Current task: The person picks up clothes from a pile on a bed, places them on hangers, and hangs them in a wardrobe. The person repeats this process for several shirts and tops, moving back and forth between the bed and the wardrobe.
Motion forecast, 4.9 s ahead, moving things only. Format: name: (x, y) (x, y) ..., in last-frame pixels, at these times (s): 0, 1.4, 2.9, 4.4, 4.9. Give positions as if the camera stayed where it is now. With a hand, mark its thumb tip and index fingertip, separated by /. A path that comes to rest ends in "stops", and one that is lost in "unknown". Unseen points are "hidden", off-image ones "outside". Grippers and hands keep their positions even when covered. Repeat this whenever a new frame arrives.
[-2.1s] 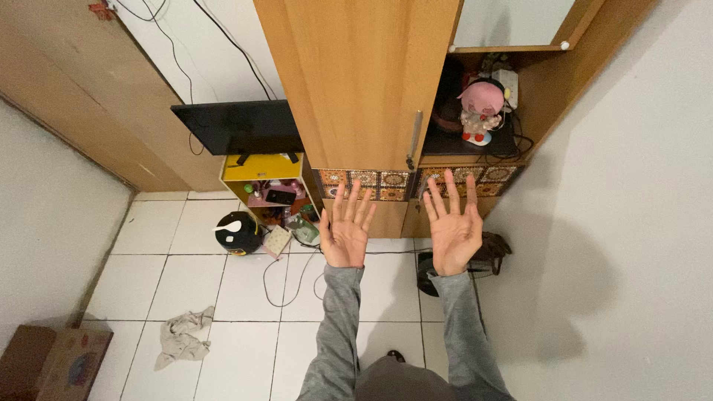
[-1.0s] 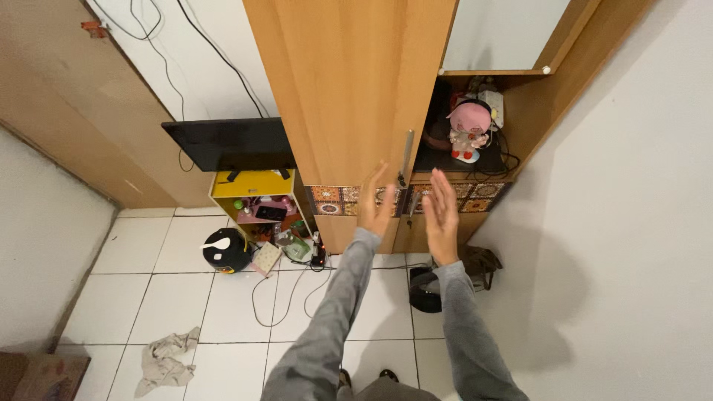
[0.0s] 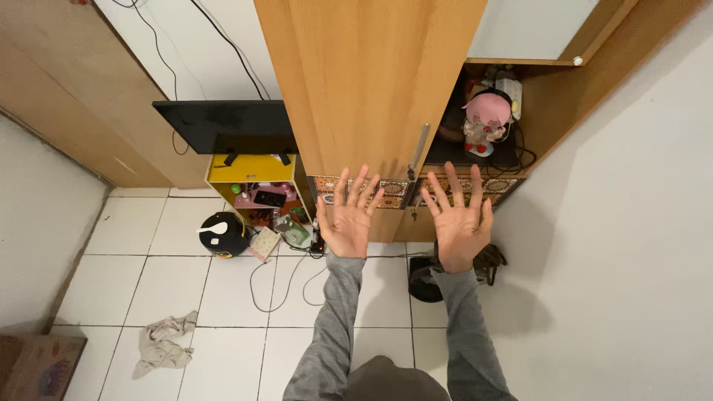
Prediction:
wooden wardrobe door: (365, 78) (352, 87) (250, 155) hidden hidden
left hand: (318, 197)/(347, 167) (421, 150)/(417, 145) (275, 302)/(269, 293) outside outside
right hand: (488, 199)/(474, 166) (445, 339)/(458, 323) (368, 291)/(363, 277) outside outside

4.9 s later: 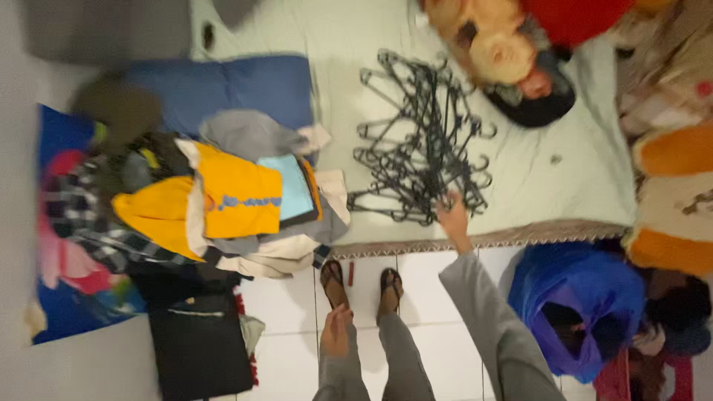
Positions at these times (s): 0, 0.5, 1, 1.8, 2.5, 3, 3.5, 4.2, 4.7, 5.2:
yellow shirt with blue lettering: (237, 195) (237, 195) (237, 195) (237, 195) (237, 195) (237, 195) (235, 202) (246, 169) (350, 213) (375, 199)
black plastic hanger: hidden hidden (447, 165) (437, 137) (321, 205) (312, 204) (350, 220) (347, 169) (342, 129) (435, 99)
black plastic hanger: hidden hidden hidden (355, 176) (342, 190) (342, 190) (342, 190) (342, 190) hidden hidden
left hand: (341, 312)/(345, 306) (347, 297)/(349, 293) (366, 245)/(363, 239) (375, 175)/(382, 178) (325, 205)/(330, 226) (315, 285)/(346, 283) (239, 231)/(235, 223) (227, 199)/(224, 191) (213, 240)/(227, 221) (288, 268)/(284, 251)
right hand: (436, 201)/(450, 189) (430, 199)/(437, 196) (456, 206)/(456, 204) (458, 177)/(450, 181) (406, 173)/(430, 149) (359, 232)/(343, 226) (376, 215)/(374, 216) (340, 210)/(350, 204) (400, 155)/(377, 171) (453, 222)/(453, 205)

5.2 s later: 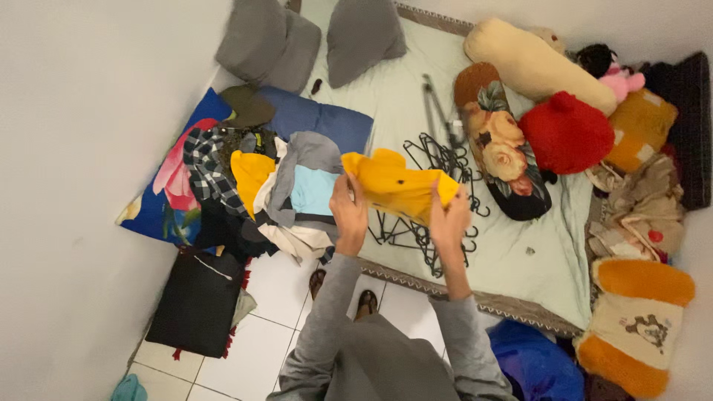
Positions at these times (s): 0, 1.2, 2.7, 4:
yellow shirt with blue lettering: (399, 187) (368, 218) (350, 237) (378, 217)
black plastic hanger: (440, 134) (499, 225) (432, 154) (362, 192)
left hand: (359, 175)/(355, 176) (381, 169)/(374, 174) (384, 176)/(377, 178) (311, 206)/(316, 192)
right hand: (434, 187)/(437, 189) (523, 242)/(529, 236) (379, 196)/(388, 184) (464, 174)/(461, 172)

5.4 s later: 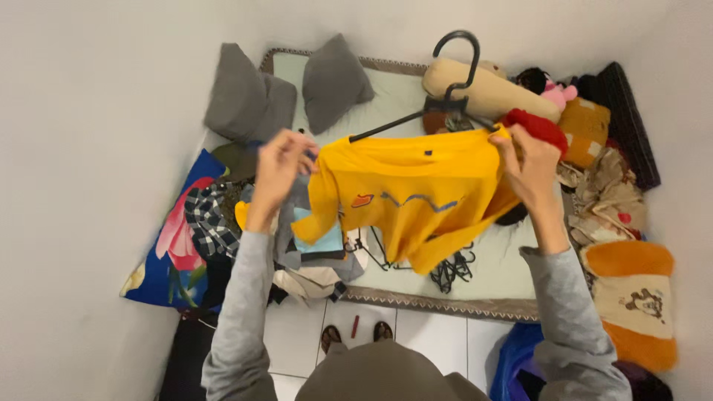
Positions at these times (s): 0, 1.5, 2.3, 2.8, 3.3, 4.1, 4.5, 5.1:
yellow shirt with blue lettering: (410, 195) (285, 335) outside outside outside hidden hidden hidden
black plastic hanger: (440, 115) (218, 307) outside outside outside hidden hidden hidden
left hand: (315, 149)/(319, 137) (200, 400)/outside outside outside outside unknown
right hand: (492, 134)/(499, 140) (265, 247)/(267, 241) outside outside outside unknown

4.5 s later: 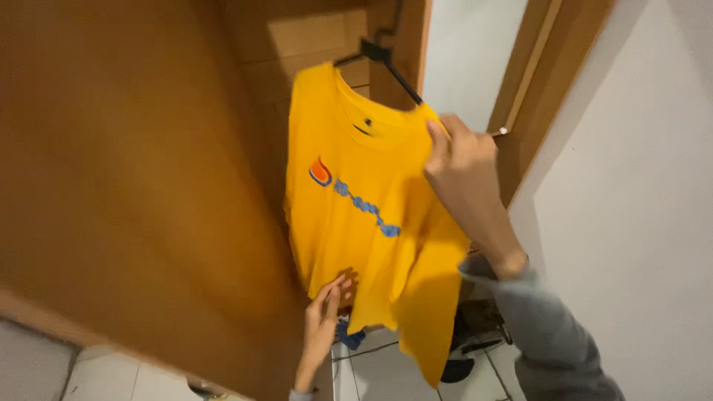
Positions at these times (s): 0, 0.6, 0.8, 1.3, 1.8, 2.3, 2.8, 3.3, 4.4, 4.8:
yellow shirt with blue lettering: (368, 212) (387, 97) (394, 99) (393, 121) (383, 107) (375, 115) (375, 115) hidden hidden hidden
black plastic hanger: (375, 58) outside outside outside outside hidden hidden hidden hidden hidden
left hand: (335, 286)/(342, 273) (315, 256)/(323, 255) (312, 257)/(322, 259) (319, 269)/(325, 267) (321, 257)/(332, 255) (316, 326)/(305, 315) outside outside unknown
right hand: (432, 123)/(437, 129) outside outside (409, 42)/(419, 25) (401, 36)/(418, 29) (392, 214)/(395, 190) outside outside unknown

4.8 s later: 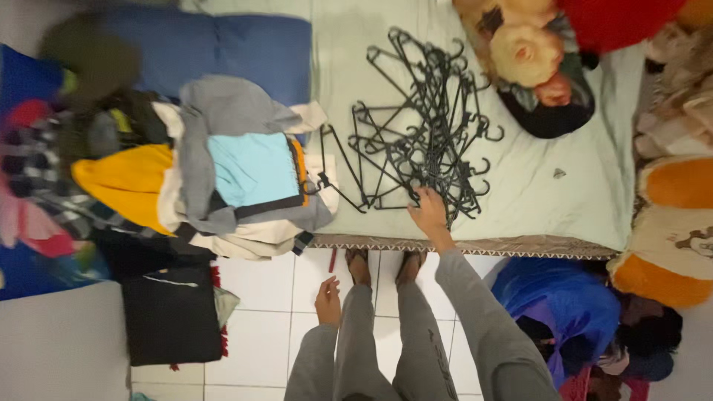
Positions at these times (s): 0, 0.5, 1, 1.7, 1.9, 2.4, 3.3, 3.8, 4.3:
black plastic hanger: (340, 169) (340, 169) (333, 164) (393, 141) (392, 141) (401, 196) (386, 182) (252, 65) (362, 241)
gray top: (217, 114) (217, 114) (217, 114) (211, 124) (204, 132) (222, 175) outside (273, 212) (530, 308)
left hand: (333, 277)/(336, 270) (340, 287)/(341, 280) (316, 249)/(316, 243) (217, 198)/(202, 200) (229, 203)/(221, 199) (194, 216)/(202, 219) outside (372, 287)/(372, 263) (343, 188)/(345, 165)
right hand: (408, 203)/(416, 186) (349, 195)/(351, 188) (347, 200)/(354, 198) (409, 155)/(405, 162) (412, 163)/(406, 165) (421, 204)/(397, 201) (377, 230)/(376, 218) (308, 153)/(318, 168) (532, 325)/(529, 272)

